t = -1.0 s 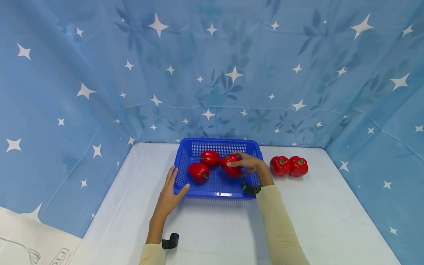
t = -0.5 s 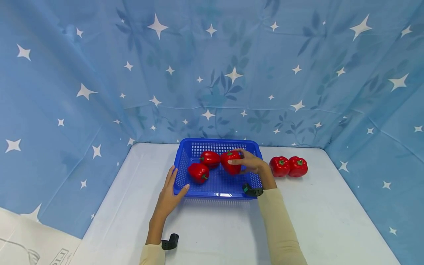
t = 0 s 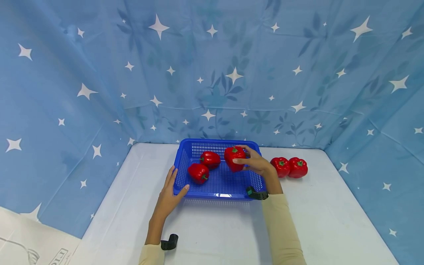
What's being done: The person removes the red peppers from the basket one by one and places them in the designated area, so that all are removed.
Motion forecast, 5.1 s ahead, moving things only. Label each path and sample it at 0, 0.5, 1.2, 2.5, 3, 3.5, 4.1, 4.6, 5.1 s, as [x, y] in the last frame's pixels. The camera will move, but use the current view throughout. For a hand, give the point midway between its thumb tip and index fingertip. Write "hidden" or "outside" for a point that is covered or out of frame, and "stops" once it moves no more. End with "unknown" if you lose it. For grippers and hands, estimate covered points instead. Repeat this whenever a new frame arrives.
red bell pepper: [235, 158] [244, 153] [259, 152] [287, 167] [291, 176] [288, 182] stops
right hand: [239, 153] [248, 149] [265, 149] [294, 166] [298, 175] [296, 181] stops

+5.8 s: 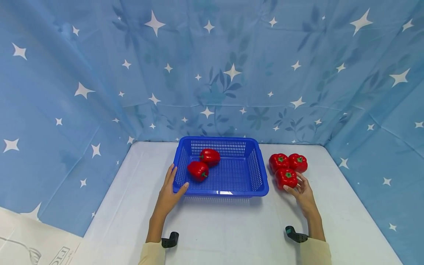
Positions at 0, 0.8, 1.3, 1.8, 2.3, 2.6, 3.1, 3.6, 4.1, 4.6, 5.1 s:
right hand: [295, 178] [303, 178] [312, 171] [296, 145] [261, 133] [245, 135] [225, 146] [219, 150] [215, 152] [212, 153] [210, 154]

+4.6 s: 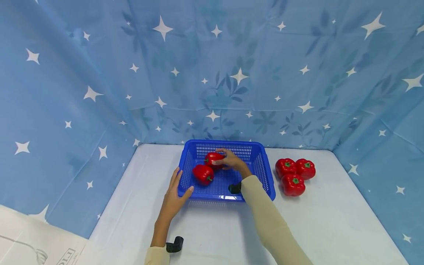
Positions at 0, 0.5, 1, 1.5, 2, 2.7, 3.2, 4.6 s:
red bell pepper: [215, 160] [214, 161] [214, 160] [215, 160] [217, 160] [221, 160] [224, 157] [238, 153]
right hand: [217, 157] [216, 158] [217, 159] [217, 158] [220, 158] [225, 158] [229, 154] [243, 150]

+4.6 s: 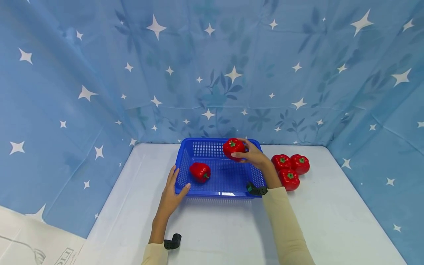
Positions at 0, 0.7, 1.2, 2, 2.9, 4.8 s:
red bell pepper: [234, 149] [252, 142] [273, 139] [302, 147] [320, 165] [309, 180]
right hand: [238, 146] [258, 139] [281, 136] [310, 145] [330, 162] [315, 177]

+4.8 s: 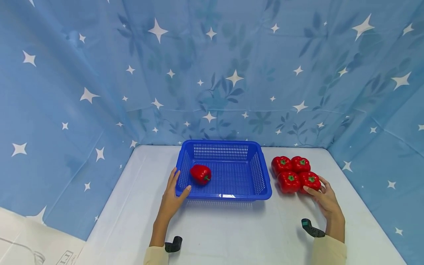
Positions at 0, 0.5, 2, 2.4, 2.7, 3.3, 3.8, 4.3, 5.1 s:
right hand: [316, 180] [317, 181] [322, 182] [327, 179] [330, 174] [304, 147] [262, 138] [235, 140] [214, 152]

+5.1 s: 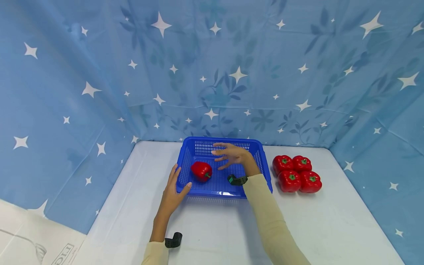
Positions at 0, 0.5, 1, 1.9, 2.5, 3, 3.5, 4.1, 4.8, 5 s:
red bell pepper: [201, 172] [201, 172] [201, 172] [201, 172] [199, 171] [199, 173] [198, 173] [201, 166] [208, 157] [212, 154]
right hand: [216, 149] [209, 156] [205, 162] [201, 167] [198, 168] [198, 169] [197, 168] [199, 162] [209, 151] [214, 148]

